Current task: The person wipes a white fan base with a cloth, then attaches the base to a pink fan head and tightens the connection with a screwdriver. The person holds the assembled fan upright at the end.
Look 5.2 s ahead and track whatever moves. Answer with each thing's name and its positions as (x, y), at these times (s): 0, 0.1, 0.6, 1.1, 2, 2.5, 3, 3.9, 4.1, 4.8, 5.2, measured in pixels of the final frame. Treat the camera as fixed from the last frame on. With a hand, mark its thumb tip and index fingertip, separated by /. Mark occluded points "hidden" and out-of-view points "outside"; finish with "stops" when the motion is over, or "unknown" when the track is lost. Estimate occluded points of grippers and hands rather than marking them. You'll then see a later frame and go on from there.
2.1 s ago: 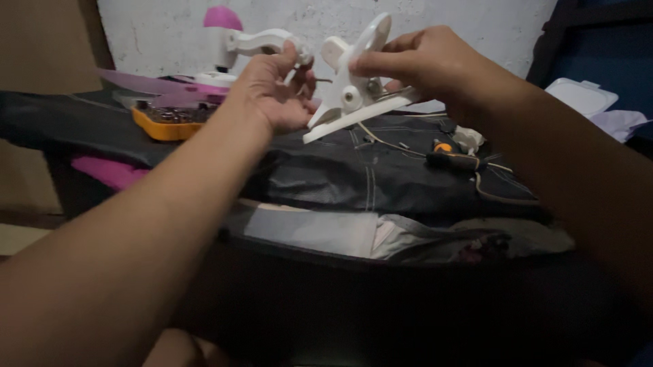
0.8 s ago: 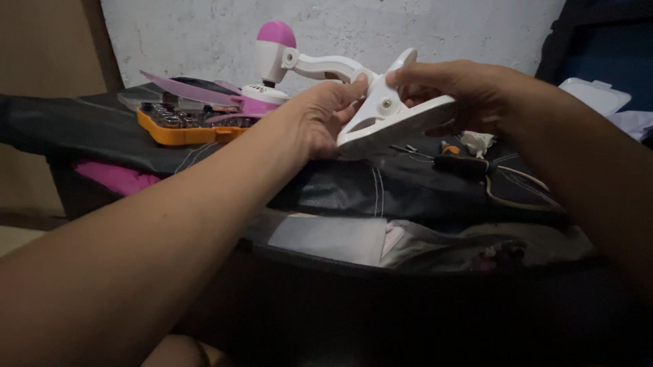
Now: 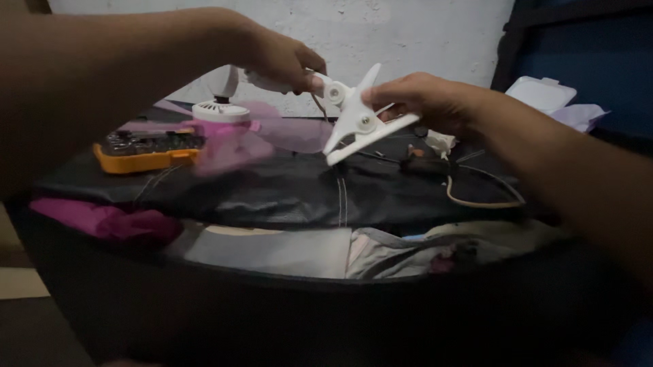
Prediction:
pink fan head with white arm: (221, 107) (227, 105) (232, 104) (227, 100) (223, 100) (224, 101) (225, 99) (199, 82) (196, 95) (201, 99) (205, 103)
white clip fan base: (363, 120) (370, 129) (369, 124) (358, 106) (362, 115) (360, 115) (356, 115) (324, 83) (321, 111) (329, 130) (330, 135)
small metal screw: (379, 153) (379, 153) (379, 153) (379, 153) (379, 153) (379, 153) (379, 153) (379, 153) (379, 153) (340, 99) (331, 104)
left hand: (317, 90)/(312, 88) (326, 93)/(322, 88) (341, 92)/(333, 92) (332, 70)/(319, 81) (334, 76)/(323, 85) (335, 77)/(324, 88) (335, 77)/(324, 87) (299, 42)/(291, 52) (300, 67)/(289, 77) (314, 86)/(302, 92) (318, 93)/(304, 100)
right hand: (365, 100)/(367, 116) (374, 108)/(366, 112) (376, 104)/(375, 108) (362, 86)/(361, 92) (371, 73)/(370, 74) (368, 74)/(370, 74) (368, 73)/(369, 75) (395, 57)/(394, 58) (388, 128)/(391, 133) (350, 104)/(354, 105) (341, 110)/(341, 114)

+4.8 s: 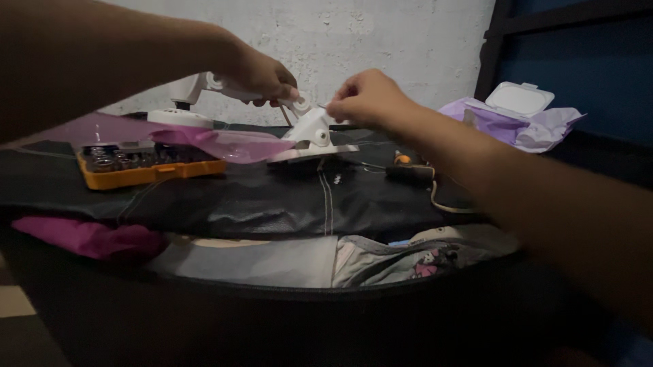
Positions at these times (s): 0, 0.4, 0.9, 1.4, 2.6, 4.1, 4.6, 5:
pink fan head with white arm: (182, 110) (185, 113) (184, 109) (181, 107) (174, 90) (176, 126) (177, 126) (182, 123)
white clip fan base: (313, 138) (314, 143) (313, 141) (312, 143) (308, 154) (328, 137) (328, 138) (333, 137)
small metal screw: (322, 107) (313, 112) hidden hidden hidden (325, 74) (324, 78) (335, 81)
left hand: (297, 94)/(286, 100) (301, 102)/(287, 109) (301, 98)/(286, 108) (299, 99)/(287, 104) (303, 104)/(287, 113) (304, 99)/(289, 112) (304, 103)/(289, 114) (306, 102)/(295, 115)
right hand: (333, 112)/(337, 113) (323, 118)/(324, 122) (316, 113)/(319, 116) (309, 111)/(315, 119) (309, 109)/(319, 115) (325, 89)/(329, 97) (325, 90)/(328, 95) (332, 93)/(334, 98)

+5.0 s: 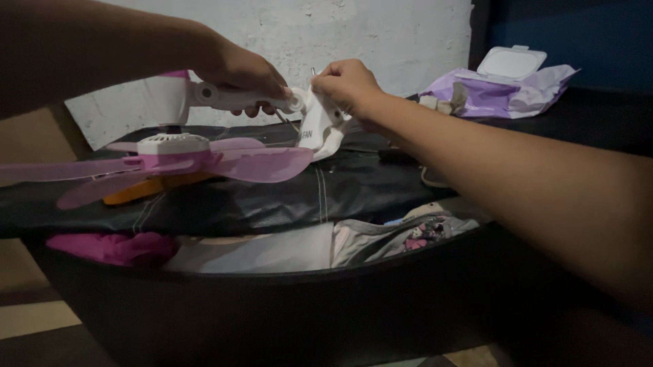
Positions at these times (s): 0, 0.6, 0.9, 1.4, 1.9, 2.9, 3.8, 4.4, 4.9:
pink fan head with white arm: (174, 133) (169, 128) (165, 123) (168, 126) (162, 115) stops
white clip fan base: (321, 127) (318, 132) (316, 131) (317, 131) (316, 129) (318, 136) (315, 138) stops
small metal screw: (313, 72) (305, 75) (299, 75) (299, 73) (297, 72) hidden hidden hidden hidden
left hand: (288, 97)/(281, 111) (288, 98)/(277, 110) (287, 96)/(274, 109) (288, 95)/(278, 106) (285, 93)/(274, 105) stops
right hand: (314, 84)/(317, 89) (309, 89)/(312, 90) (303, 85)/(309, 85) (305, 85)/(309, 87) (301, 83)/(307, 88) (304, 111)/(312, 100) (295, 99)/(301, 97) (292, 97)/(300, 97) (286, 106)/(304, 105)

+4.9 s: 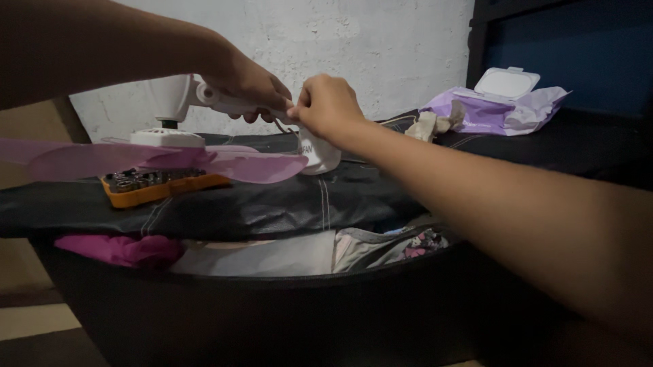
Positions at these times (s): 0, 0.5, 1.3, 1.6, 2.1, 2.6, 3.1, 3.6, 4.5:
white clip fan base: (317, 152) (326, 134) (324, 132) (323, 133) (322, 136) stops
orange and black screwdriver: hidden (401, 162) (437, 131) (417, 125) (408, 139) (396, 131) (396, 149) (378, 143) (343, 119)
right hand: (290, 116)/(308, 116) (399, 168)/(397, 149) (469, 110)/(433, 135) (433, 106)/(406, 116) (393, 115)/(388, 122) (397, 110)/(384, 125) (386, 123)/(370, 142) (359, 127)/(360, 134) (341, 131)/(336, 113)

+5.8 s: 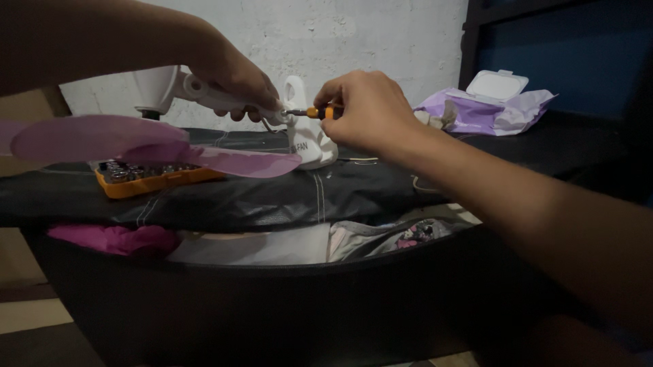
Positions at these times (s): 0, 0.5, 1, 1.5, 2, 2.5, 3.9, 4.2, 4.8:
pink fan head with white arm: (152, 117) (153, 123) (155, 119) (159, 130) (159, 135) stops
right hand: (331, 125)/(322, 106) (329, 116)/(322, 106) (342, 84)/(340, 102) (332, 115)/(326, 92) (341, 99)/(338, 109) (356, 104)/(338, 101) (350, 78)/(358, 108) (352, 98)/(349, 100) (356, 66)/(356, 101)

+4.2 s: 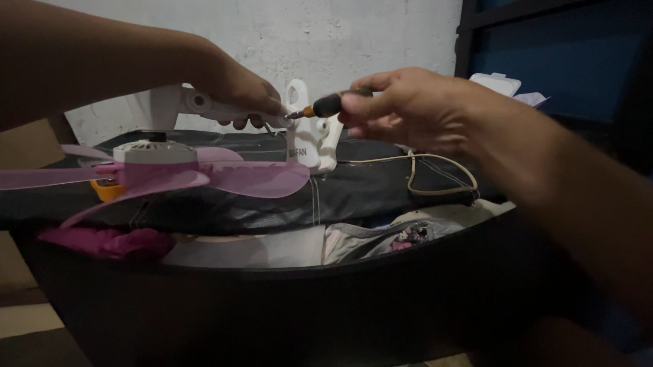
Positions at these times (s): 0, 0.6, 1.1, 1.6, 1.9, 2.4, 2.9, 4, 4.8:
left hand: (279, 107)/(261, 120) (281, 110)/(263, 122) (280, 107)/(260, 122) (281, 106)/(259, 122) (283, 109)/(261, 123) (282, 111)/(261, 126) (281, 110)/(263, 125) (282, 111)/(260, 127) (272, 131)/(259, 131)
right hand: (347, 101)/(344, 103) (351, 70)/(351, 104) (341, 98)/(350, 105) (357, 78)/(351, 106) (332, 112)/(322, 114) (343, 72)/(352, 109) (335, 106)/(334, 92) (339, 89)/(339, 119) (334, 108)/(327, 93)

